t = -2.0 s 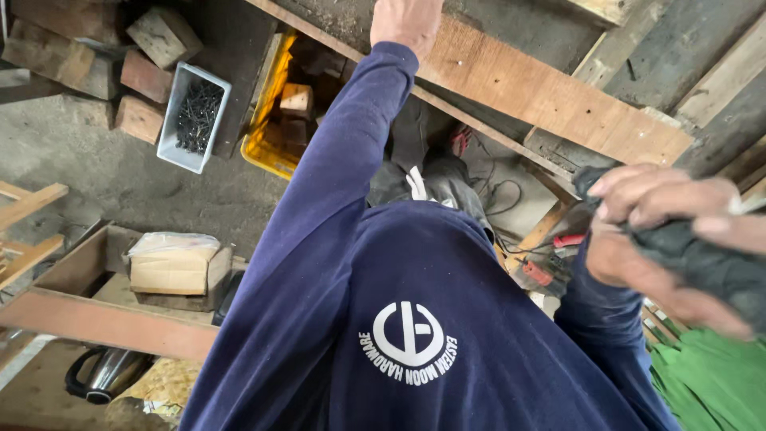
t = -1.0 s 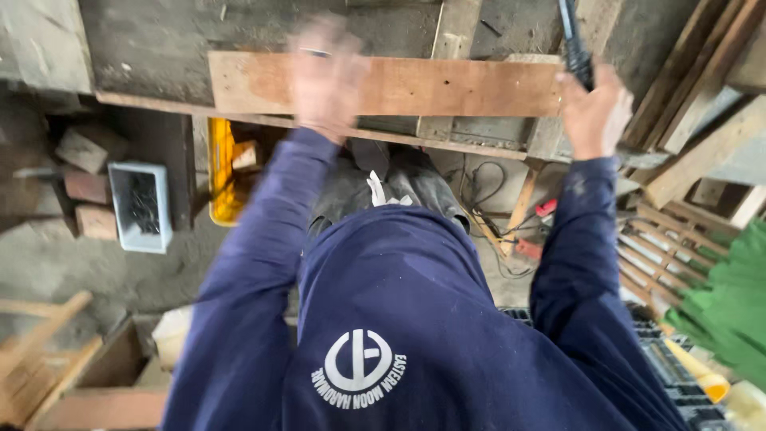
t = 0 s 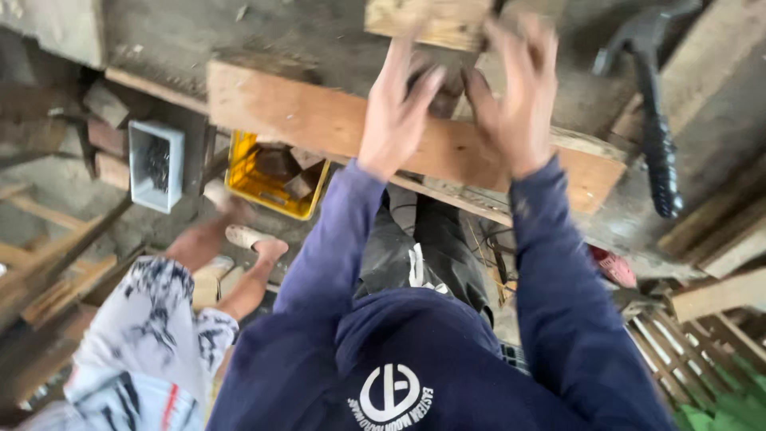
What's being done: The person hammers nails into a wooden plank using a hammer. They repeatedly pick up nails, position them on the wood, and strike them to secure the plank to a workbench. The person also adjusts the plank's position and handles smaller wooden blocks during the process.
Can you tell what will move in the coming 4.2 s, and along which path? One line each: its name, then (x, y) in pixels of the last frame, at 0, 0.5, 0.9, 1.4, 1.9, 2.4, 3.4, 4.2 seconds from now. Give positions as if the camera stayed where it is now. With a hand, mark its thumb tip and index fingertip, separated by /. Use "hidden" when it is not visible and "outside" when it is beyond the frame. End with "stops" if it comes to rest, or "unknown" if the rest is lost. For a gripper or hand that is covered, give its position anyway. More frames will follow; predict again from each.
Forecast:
long reddish plywood plank: (425, 144) (425, 144) (425, 144) (339, 154) (364, 173) (382, 171) (395, 175) (402, 231)
pale wooden block: (429, 20) (389, 53) (359, 77) (370, 100) (379, 118) (386, 132) (390, 141) hidden
left hand: (442, 77)/(439, 56) (315, 162)/(313, 149) (316, 143)/(301, 118) (270, 131)/(280, 141) (310, 146)/(309, 137) (348, 158)/(346, 143) (366, 176)/(348, 151) (307, 156)/(305, 161)

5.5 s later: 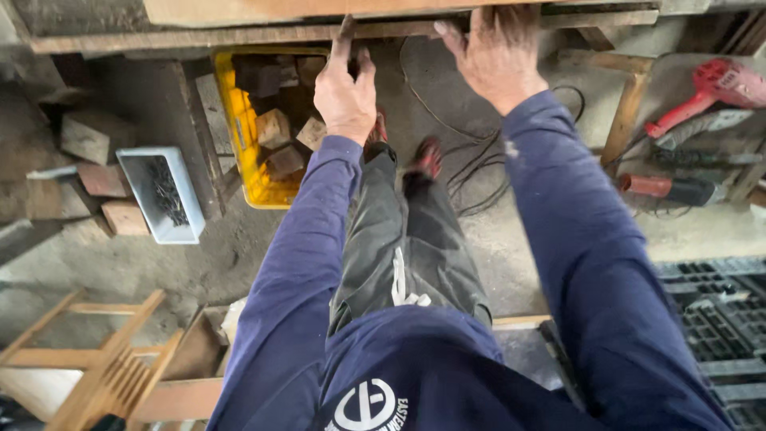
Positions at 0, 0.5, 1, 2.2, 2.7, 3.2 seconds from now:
long reddish plywood plank: (401, 5) outside outside hidden hidden hidden
left hand: (365, 54)/(348, 18) (367, 44)/(341, 7) (299, 102)/(268, 81) (287, 8)/(287, 21) (274, 4)/(273, 26) (268, 2)/(271, 16)
right hand: (447, 35)/(482, 2) (441, 46)/(482, 1) (281, 93)/(272, 34) (444, 1)/outside (446, 3)/outside (432, 9)/outside

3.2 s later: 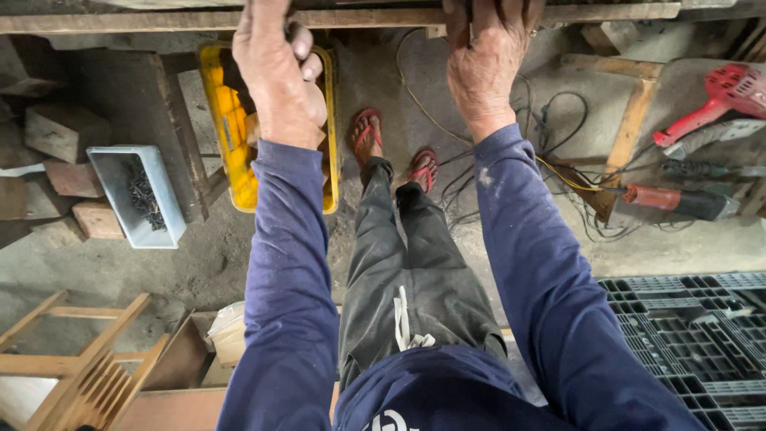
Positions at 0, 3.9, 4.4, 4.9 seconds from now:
right hand: (450, 1)/outside (463, 9)/outside (466, 10)/outside (498, 19)/outside

